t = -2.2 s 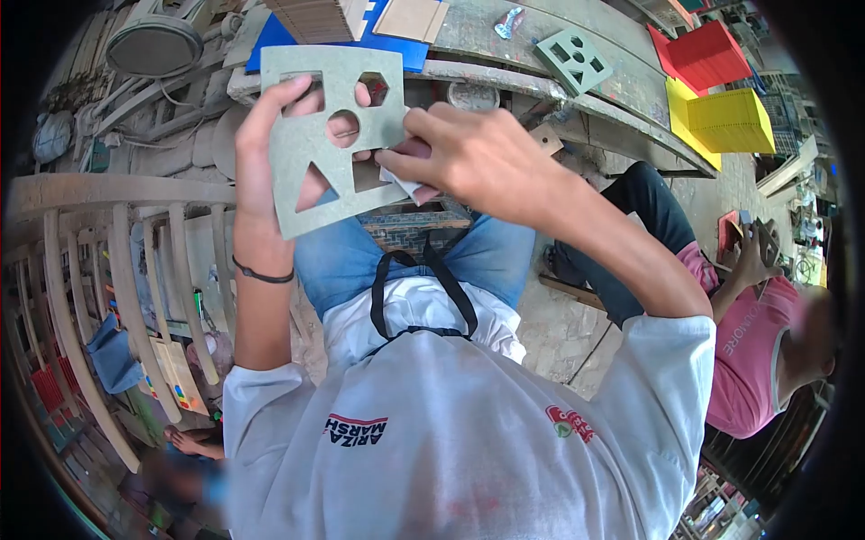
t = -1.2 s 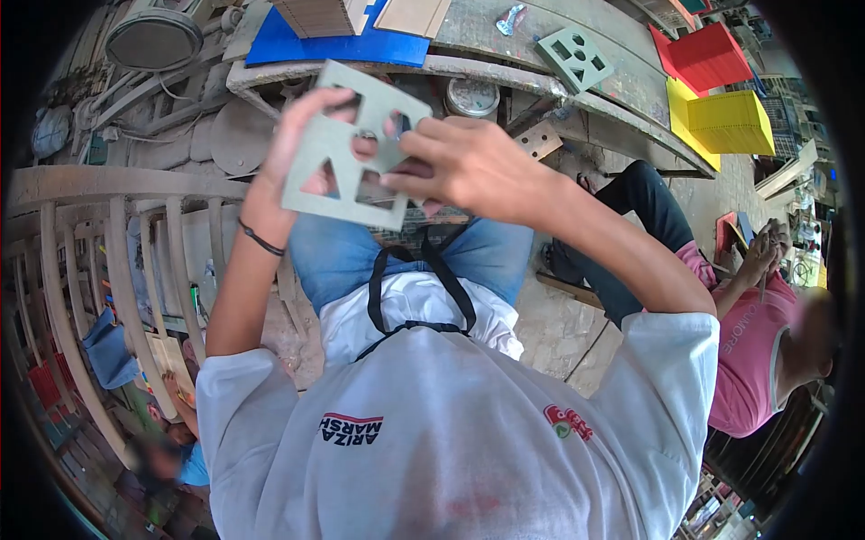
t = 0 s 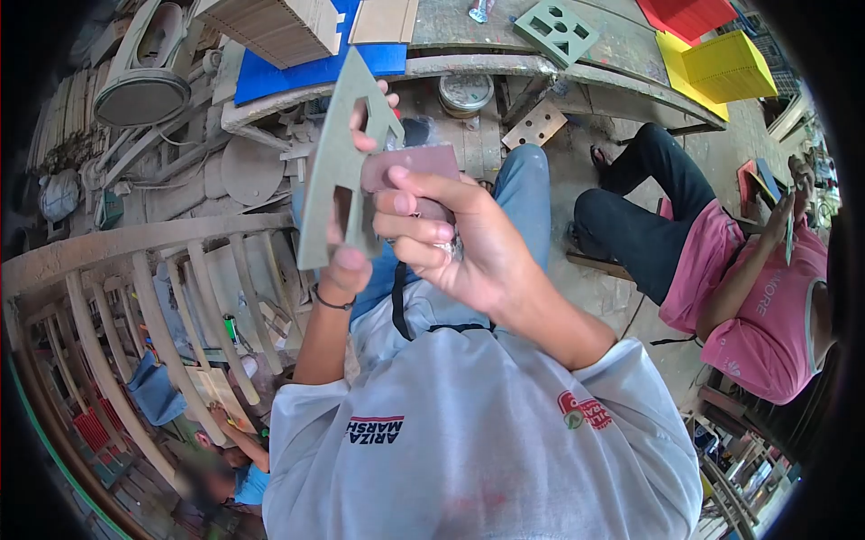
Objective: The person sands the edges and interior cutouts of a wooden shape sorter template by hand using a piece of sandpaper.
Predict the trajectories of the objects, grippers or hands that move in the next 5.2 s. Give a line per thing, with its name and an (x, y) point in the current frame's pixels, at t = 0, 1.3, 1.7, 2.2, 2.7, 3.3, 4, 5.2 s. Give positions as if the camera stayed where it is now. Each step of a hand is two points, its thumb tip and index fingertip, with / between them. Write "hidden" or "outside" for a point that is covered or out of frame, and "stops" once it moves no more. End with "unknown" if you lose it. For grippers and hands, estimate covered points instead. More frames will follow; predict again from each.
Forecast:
green wooden shape sorter template: (349, 159) (326, 194) (352, 172) (329, 177) (339, 215) (369, 132) (331, 154) (353, 146)
piece of reddish sandpaper: (414, 175) (367, 221) (412, 168) (377, 216) (367, 212) (405, 165) (394, 180) (409, 162)
left hand: (348, 251)/(375, 125) (284, 148)/(353, 137) (379, 224)/(365, 146) (283, 145)/(340, 128) (284, 150)/(371, 159) (343, 156)/(339, 115) (259, 188)/(347, 94) (283, 129)/(370, 92)
right hand: (403, 165)/(402, 180) (375, 227)/(352, 201) (393, 171)/(393, 180) (369, 224)/(350, 193) (373, 192)/(330, 192) (377, 159)/(361, 99) (400, 182)/(359, 143) (414, 168)/(366, 144)

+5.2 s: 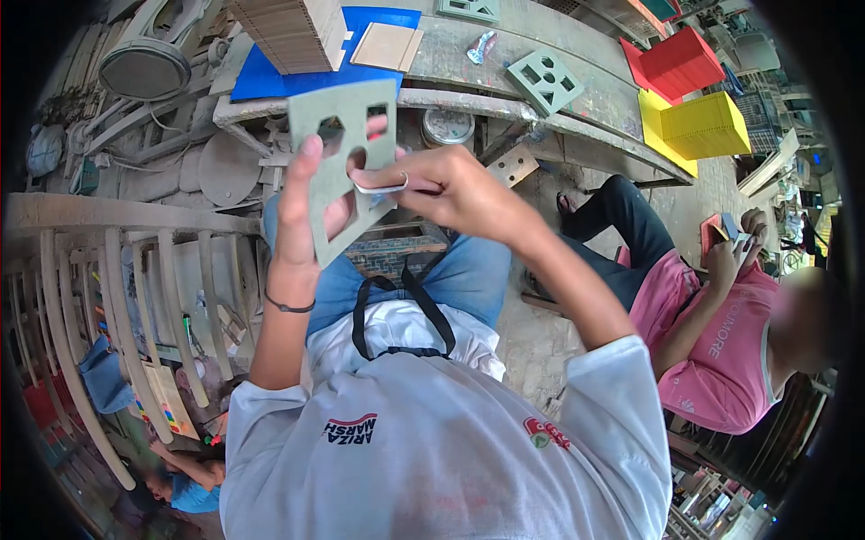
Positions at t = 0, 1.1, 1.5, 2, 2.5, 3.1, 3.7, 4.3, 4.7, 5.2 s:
green wooden shape sorter template: (349, 162) (337, 169) (350, 159) (371, 160) (365, 226) (368, 229) (348, 202) (316, 162) (334, 155) (304, 146)
piece of reddish sandpaper: (395, 185) (387, 191) (378, 193) (411, 175) (409, 204) (411, 196) (377, 204) (382, 211) (412, 169) (391, 188)
left hand: (293, 132)/(371, 114) (313, 195)/(367, 142) (372, 246)/(372, 140) (344, 166)/(397, 146) (338, 145)/(403, 166) (328, 149)/(401, 161) (296, 154)/(363, 153) (351, 262)/(324, 133) (360, 223)/(343, 100) (258, 222)/(279, 80)
right hand: (398, 191)/(360, 162) (361, 213)/(331, 185) (392, 184)/(407, 217) (389, 195)/(360, 171) (424, 199)/(382, 168) (419, 193)/(360, 170) (386, 211)/(339, 170) (366, 230)/(350, 239) (358, 178)/(360, 157) (353, 192)/(342, 175)

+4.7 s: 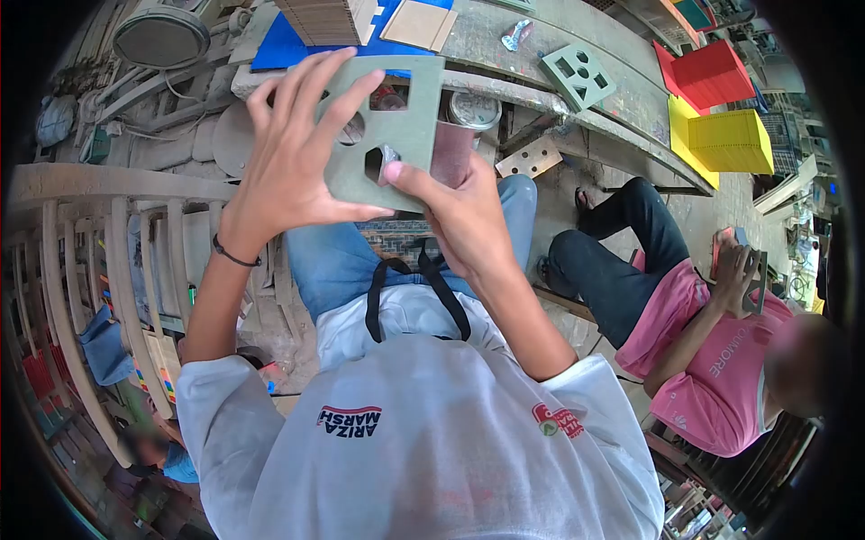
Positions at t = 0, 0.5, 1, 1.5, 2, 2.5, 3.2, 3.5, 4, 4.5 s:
green wooden shape sorter template: (368, 132) (337, 120) (342, 123) (351, 117) (385, 78) (474, 179) (353, 88) (391, 105) (366, 94) (367, 107)
piece of reddish sandpaper: (450, 154) (425, 172) (477, 171) (402, 200) (456, 163) (462, 170) (471, 179) (442, 213) (407, 196) (456, 168)
left hand: (388, 206)/(383, 74) (287, 202)/(311, 47) (233, 88)/(382, 61) (277, 71)/(399, 58) (449, 140)/(393, 12) (468, 267)/(510, 188) (266, 59)/(376, 20) (337, 58)/(430, 42) (317, 73)/(393, 31) (302, 72)/(409, 37)
right hand: (393, 159)/(394, 136) (385, 173)/(373, 154) (474, 154)/(459, 103) (407, 206)/(360, 171) (423, 169)/(403, 153) (465, 141)/(441, 133) (476, 187)/(459, 150) (443, 212)/(424, 181) (399, 215)/(375, 182) (453, 165)/(441, 115)

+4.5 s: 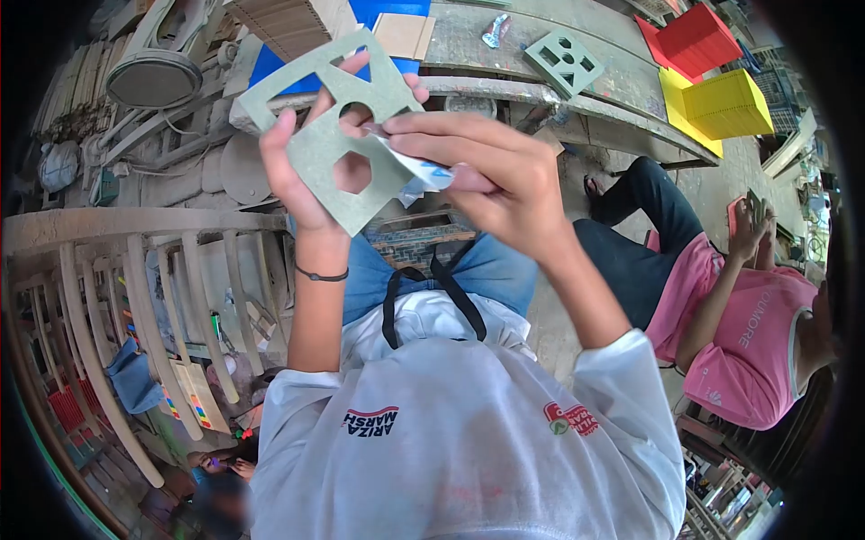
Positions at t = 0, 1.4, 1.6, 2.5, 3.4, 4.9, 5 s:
green wooden shape sorter template: (346, 127) (362, 187) (356, 186) (355, 146) (344, 144) (371, 204) (370, 210)
piece of reddish sandpaper: (435, 173) (393, 193) (385, 197) (426, 196) (469, 152) (416, 217) (410, 216)
left hand: (279, 106)/(377, 54) (246, 165)/(358, 119) (269, 158)/(388, 128) (380, 244)/(366, 108) (381, 211)/(340, 109) (379, 258)/(379, 144) (376, 264)/(383, 152)
right hand: (434, 170)/(411, 124) (396, 201)/(368, 165) (388, 207)/(358, 178) (412, 187)/(388, 201) (455, 157)/(435, 127) (418, 221)/(404, 204) (415, 213)/(397, 206)

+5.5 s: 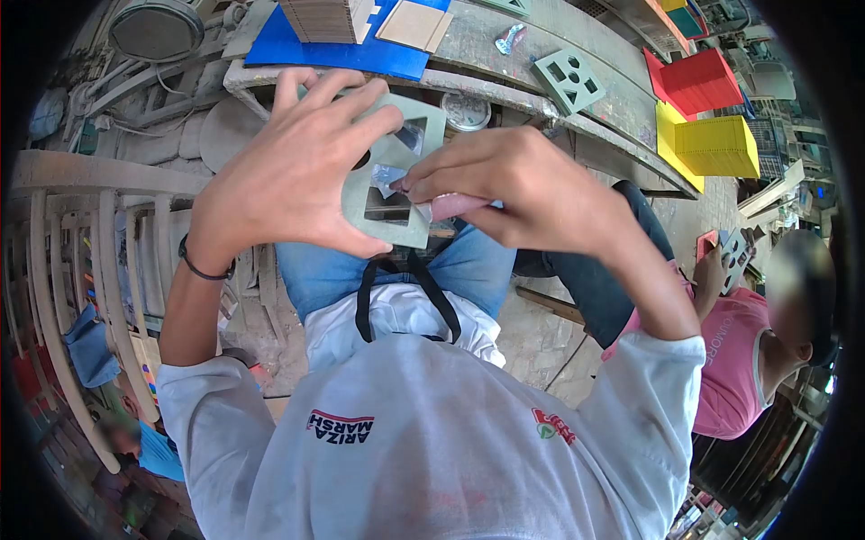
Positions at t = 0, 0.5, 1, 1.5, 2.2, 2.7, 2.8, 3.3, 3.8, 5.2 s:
green wooden shape sorter template: (378, 165) (396, 127) (395, 131) (392, 128) (408, 135) (385, 150) (386, 156) (400, 195) (428, 155) (403, 178)
piece of reddish sandpaper: (443, 205) (427, 167) (438, 183) (411, 185) (492, 136) (483, 173) (491, 161) (509, 195) (510, 177) (484, 150)
left hand: (359, 233)/(389, 129) (399, 179)/(412, 91) (396, 190)/(405, 91) (387, 192)/(398, 96) (389, 228)/(419, 89) (313, 186)/(387, 113) (344, 215)/(387, 116) (342, 307)/(399, 96) (429, 236)/(444, 105) (392, 202)/(406, 95)
right hand: (444, 210)/(426, 197) (420, 192)/(431, 193) (440, 182)/(424, 162) (417, 202)/(409, 186) (472, 150)/(458, 114) (471, 174)/(450, 137) (470, 173)/(456, 131) (471, 205)/(445, 174) (491, 177)/(473, 155) (465, 154)/(458, 171)

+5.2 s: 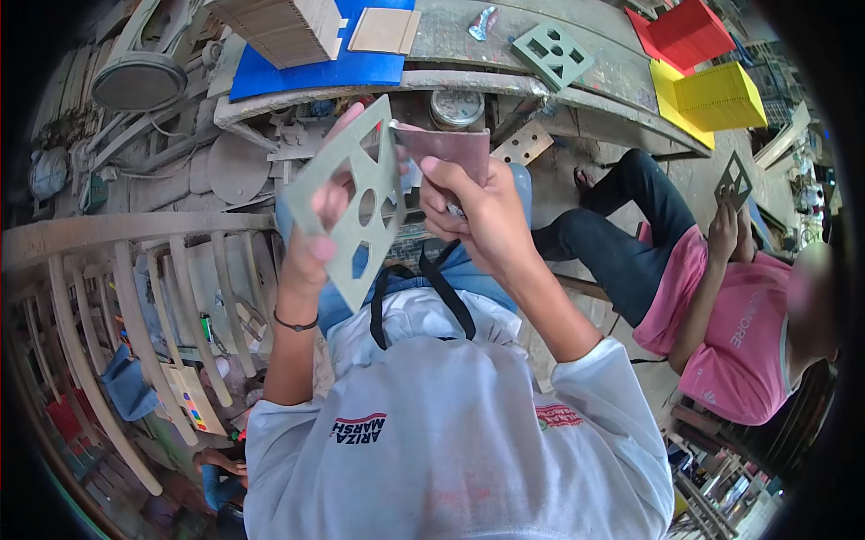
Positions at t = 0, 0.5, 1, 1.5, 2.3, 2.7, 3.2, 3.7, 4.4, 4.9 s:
green wooden shape sorter template: (358, 202) (350, 181) (321, 180) (364, 165) (341, 205) (339, 185) (367, 193) (331, 201) (333, 183) (298, 168)
piece of reddish sandpaper: (446, 153) (406, 203) (404, 225) (408, 141) (362, 205) (383, 201) (423, 151) (389, 172) (377, 179) (380, 199)
left hand: (331, 239)/(360, 114) (379, 224)/(347, 114) (230, 176)/(330, 104) (324, 153)/(311, 129) (255, 192)/(327, 132) (325, 194)/(337, 111) (395, 275)/(352, 130) (242, 199)/(329, 130) (255, 162)/(336, 117) (217, 164)/(294, 99)
right hand: (427, 162)/(423, 180) (386, 215)/(370, 208) (406, 224)/(370, 187) (393, 180)/(395, 118) (364, 215)/(328, 169) (365, 226)/(342, 206) (441, 156)/(430, 171) (391, 188)/(365, 136) (383, 199)/(355, 162) (398, 208)/(353, 168)

